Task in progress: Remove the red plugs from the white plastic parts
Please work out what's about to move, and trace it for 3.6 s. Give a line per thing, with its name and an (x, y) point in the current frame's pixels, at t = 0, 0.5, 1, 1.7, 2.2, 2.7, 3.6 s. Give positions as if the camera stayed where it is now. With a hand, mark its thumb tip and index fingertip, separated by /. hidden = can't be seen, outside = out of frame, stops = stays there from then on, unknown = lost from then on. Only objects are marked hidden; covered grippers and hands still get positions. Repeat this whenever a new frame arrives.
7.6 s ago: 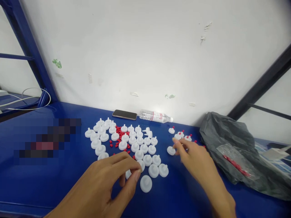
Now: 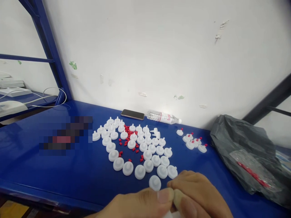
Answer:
white plastic part: hidden hidden (112, 148) (93, 146) (95, 149) (96, 148) (98, 146)

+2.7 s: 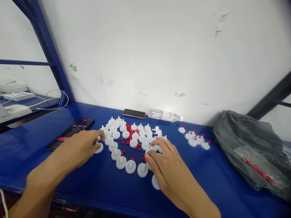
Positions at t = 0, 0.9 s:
left hand: (98, 143)/(103, 142) (108, 135)/(106, 136)
right hand: (150, 158)/(147, 162) (211, 152)/(206, 148)

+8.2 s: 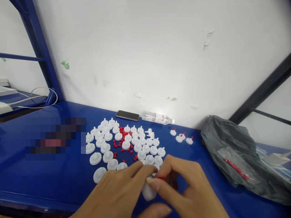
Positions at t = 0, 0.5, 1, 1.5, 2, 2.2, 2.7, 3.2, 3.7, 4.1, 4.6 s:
white plastic part: (149, 190) (138, 166) (128, 146) (120, 130) (127, 120) hidden hidden hidden hidden hidden hidden
white plastic part: (189, 140) (189, 140) (189, 140) (189, 140) (189, 140) (189, 140) (189, 140) (189, 140) (190, 152) (149, 183) (129, 185)
small red plug: (192, 137) (192, 137) (192, 137) (192, 137) hidden hidden hidden hidden (194, 148) hidden hidden

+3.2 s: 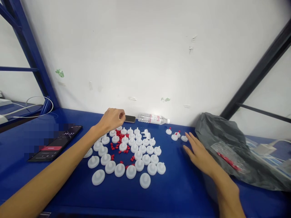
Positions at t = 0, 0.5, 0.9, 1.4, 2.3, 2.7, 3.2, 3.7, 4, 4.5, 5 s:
white plastic part: (184, 138) (183, 148) (137, 176) (123, 182) (81, 168) (78, 137) (118, 173) (119, 180) (114, 180) (109, 179) (109, 179)
white plastic part: (175, 137) (175, 137) (175, 137) (175, 137) (175, 137) (175, 137) (175, 137) (175, 137) (173, 147) (153, 179) (143, 187)
small red plug: hidden (187, 145) hidden hidden hidden (135, 155) hidden hidden hidden hidden hidden
left hand: (123, 116)/(124, 119) (135, 140)/(136, 150) (140, 195)/(140, 161) (131, 185)/(129, 178) (98, 150)/(76, 182) (83, 130)/(85, 144) (124, 172)/(129, 173) (113, 180)/(118, 189) (111, 177)/(115, 183) (142, 198)/(144, 162) (142, 201)/(142, 190)
right hand: (185, 144)/(185, 134) (185, 145)/(183, 142) (149, 166)/(149, 167) (132, 173)/(137, 184) (175, 152)/(167, 153) (139, 155)/(134, 151) (178, 141)/(177, 133) (174, 142)/(171, 135) (177, 145)/(174, 144) (163, 176)/(165, 176) (150, 181)/(159, 193)

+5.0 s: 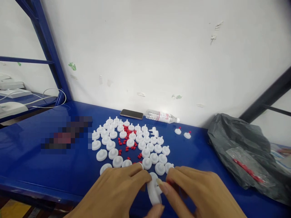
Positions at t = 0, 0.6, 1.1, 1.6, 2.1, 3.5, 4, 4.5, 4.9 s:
white plastic part: (154, 189) (151, 194) (145, 204) (140, 211) hidden hidden (133, 181) stops
white plastic part: (187, 135) (187, 135) (187, 135) (187, 135) (187, 135) (146, 198) (137, 191) (129, 185) (163, 158)
left hand: (152, 203)/(151, 191) (156, 201)/(156, 186) unknown
right hand: (161, 183)/(171, 198) (154, 186)/(167, 205) unknown

